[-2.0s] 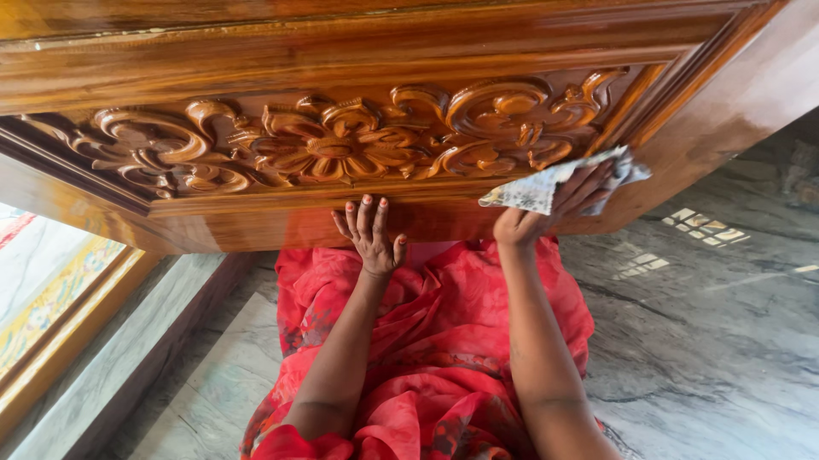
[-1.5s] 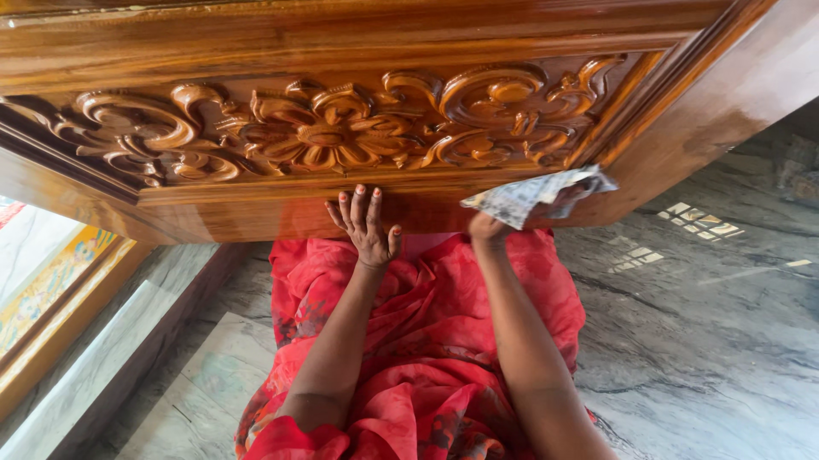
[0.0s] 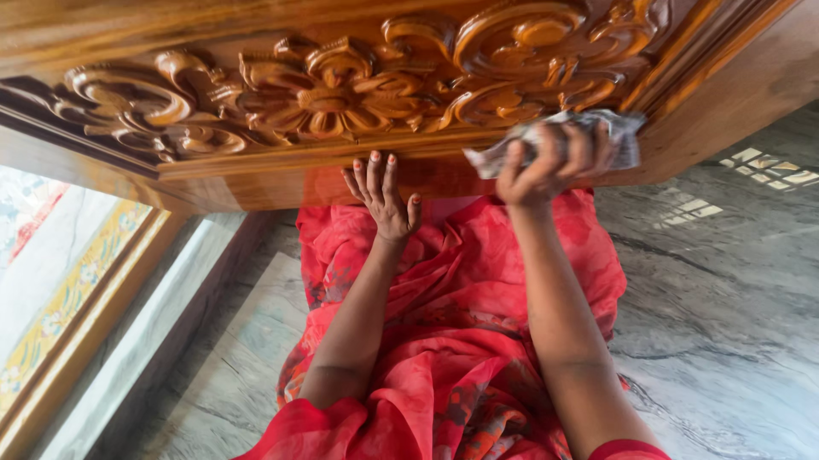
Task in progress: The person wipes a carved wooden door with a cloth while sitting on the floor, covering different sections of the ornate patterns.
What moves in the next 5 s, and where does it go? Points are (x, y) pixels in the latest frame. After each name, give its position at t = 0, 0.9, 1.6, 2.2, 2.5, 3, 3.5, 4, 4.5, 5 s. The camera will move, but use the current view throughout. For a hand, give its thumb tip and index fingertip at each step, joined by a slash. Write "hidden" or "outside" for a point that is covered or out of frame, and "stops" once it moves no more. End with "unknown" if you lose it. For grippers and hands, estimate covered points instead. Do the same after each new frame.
grey-blue patterned cloth: (558, 144) (523, 147) (313, 170) (288, 189) (407, 178) (502, 161) (624, 148) (508, 168) (515, 170) (658, 132)
left hand: (415, 194)/(391, 158) (426, 172)/(405, 150) (433, 155)/(418, 130) (420, 160)/(399, 138) (453, 184)/(440, 155) (430, 188)/(413, 162) (444, 179)/(427, 157) (444, 186)/(427, 161) (451, 188)/(434, 162) (444, 180)/(426, 158)
right hand: (517, 145)/(541, 125) (493, 154)/(509, 131) (296, 192)/(275, 163) (297, 203)/(272, 178) (428, 174)/(409, 156) (457, 183)/(453, 156) (618, 147)/(623, 130) (466, 178)/(476, 149) (478, 182)/(528, 151) (592, 152)/(677, 103)

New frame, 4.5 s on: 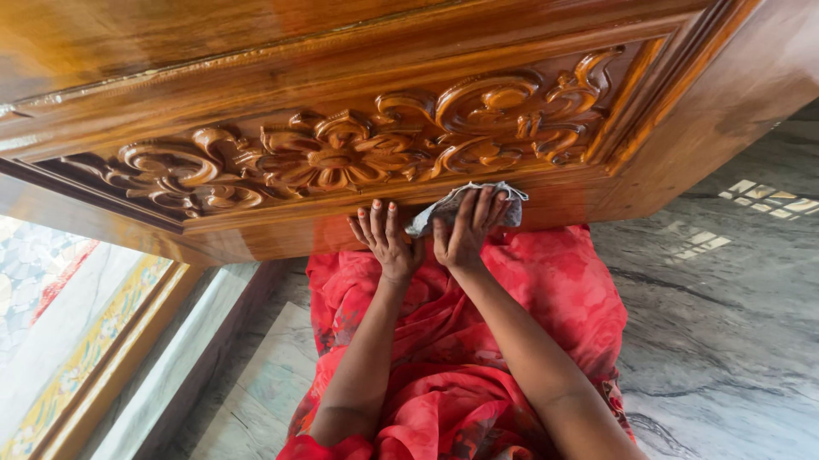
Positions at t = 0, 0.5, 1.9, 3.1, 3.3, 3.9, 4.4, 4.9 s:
grey-blue patterned cloth: (467, 206) (569, 165) (497, 148) (437, 108) (431, 130) (353, 164) (430, 171) (525, 163)
left hand: (414, 227)/(392, 205) (408, 220)/(385, 202) (405, 221)/(380, 205) (414, 213)/(397, 194) (419, 212)/(405, 190) (429, 203)/(413, 183) (426, 213)/(415, 195) (422, 212)/(405, 196)
right hand: (436, 220)/(475, 189) (515, 187)/(581, 138) (428, 169)/(476, 117) (362, 135)/(418, 59) (375, 153)/(410, 94) (300, 203)/(290, 154) (438, 186)/(435, 170) (464, 186)/(480, 157)

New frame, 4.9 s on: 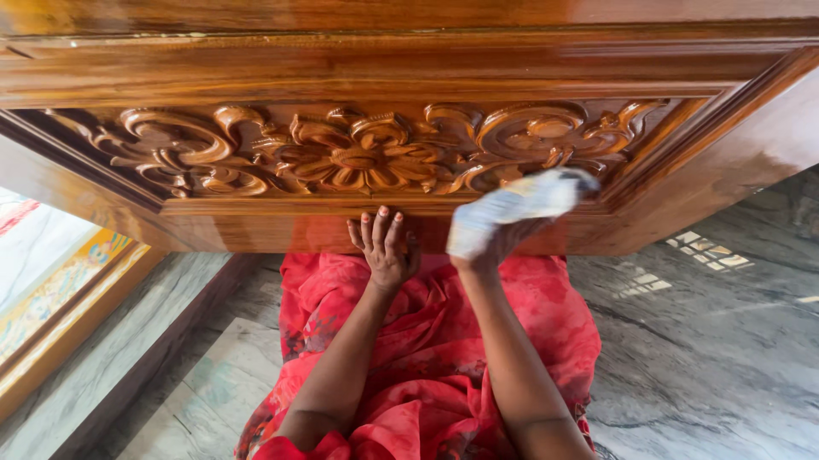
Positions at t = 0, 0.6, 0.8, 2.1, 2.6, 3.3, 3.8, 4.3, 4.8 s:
grey-blue patterned cloth: (518, 207) (436, 211) (485, 200) (532, 205) (535, 218) (631, 175) (542, 226) (403, 228) (398, 223)
left hand: (409, 234)/(398, 215) (411, 237)/(395, 212) (411, 235)/(398, 213) (409, 238)/(397, 217) (411, 237)/(400, 217) (412, 238)/(400, 218) (409, 240)/(398, 219) (392, 236)/(389, 212) (409, 236)/(398, 212)
right hand: (458, 217)/(478, 193) (406, 236)/(436, 201) (444, 235)/(484, 196) (489, 212)/(533, 185) (490, 214)/(545, 198) (550, 193)/(633, 163) (484, 217)/(508, 200) (388, 248)/(400, 211) (384, 236)/(390, 207)

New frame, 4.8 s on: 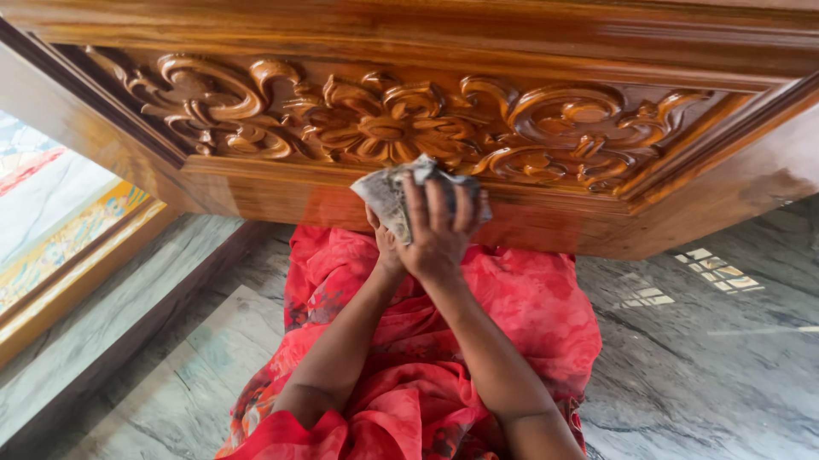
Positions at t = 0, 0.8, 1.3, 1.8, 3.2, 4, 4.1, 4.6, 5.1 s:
grey-blue patterned cloth: (416, 197) (582, 204) (439, 209) (447, 233) (236, 185) (431, 175) (409, 175) (265, 172) (242, 159)
left hand: (424, 218)/(416, 192) (426, 218)/(417, 194) (446, 259)/(415, 201) (416, 219)/(423, 219) (280, 185)/(256, 175) (463, 203)/(466, 188) (444, 196)/(445, 183) (300, 176)/(289, 173) (310, 171)/(282, 162)
right hand: (401, 209)/(410, 180) (565, 200)/(572, 193) (459, 224)/(449, 191) (501, 186)/(490, 193) (511, 198)/(537, 183) (512, 197)/(515, 186) (512, 197)/(510, 181) (522, 196)/(528, 186) (531, 207)/(536, 192)

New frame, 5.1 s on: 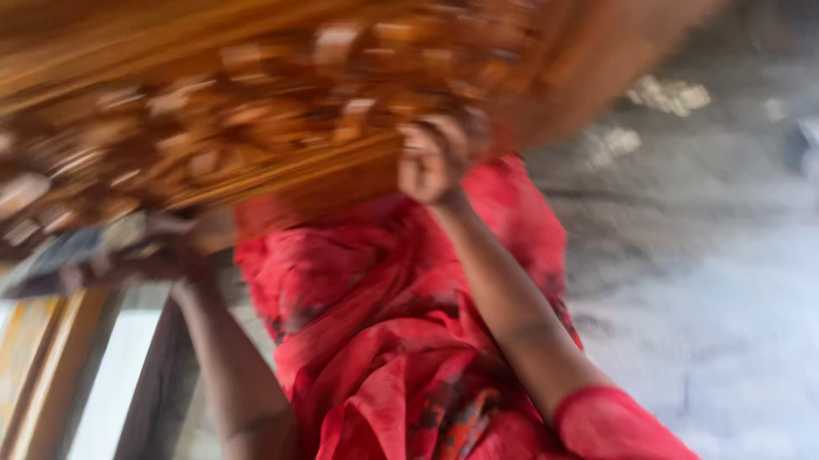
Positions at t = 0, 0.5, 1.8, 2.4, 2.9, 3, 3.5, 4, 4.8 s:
grey-blue patterned cloth: (90, 253) (232, 199) (246, 221) (436, 142) (211, 241) (164, 261) (237, 202) (467, 123) (485, 128)
left hand: (180, 222)/(140, 231) (306, 180)/(292, 176) (305, 203)/(280, 211) (471, 141)/(486, 129) (246, 230)/(231, 227) (207, 241)/(187, 245) (261, 207)/(248, 200) (500, 137)/(532, 97) (502, 153)/(530, 120)
right hand: (414, 148)/(410, 130) (435, 152)/(430, 133) (541, 130)/(558, 107) (536, 119)/(555, 97) (548, 125)/(573, 96) (553, 130)/(580, 100) (560, 124)/(584, 94) (538, 131)/(562, 103) (535, 156)/(563, 120)

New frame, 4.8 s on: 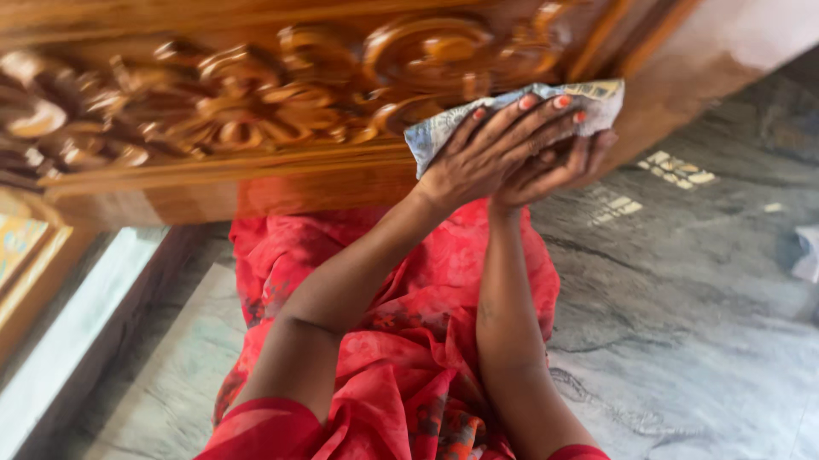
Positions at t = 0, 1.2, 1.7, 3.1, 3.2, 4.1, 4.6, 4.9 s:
grey-blue patterned cloth: (512, 119) (131, 222) (334, 198) (293, 197) (352, 193) (385, 210) (550, 193) (463, 196)
left hand: (522, 148)/(557, 119) (173, 206)/(125, 210) (395, 209)/(327, 190) (320, 187)/(290, 184) (387, 197)/(365, 178) (382, 229)/(387, 227) (377, 207)/(360, 196) (378, 214)/(362, 198)
right hand: (553, 159)/(587, 132) (605, 154)/(642, 132) (541, 163)/(585, 140) (565, 144)/(607, 123) (543, 157)/(597, 134) (385, 242)/(378, 211) (493, 179)/(524, 176) (427, 198)/(454, 176)

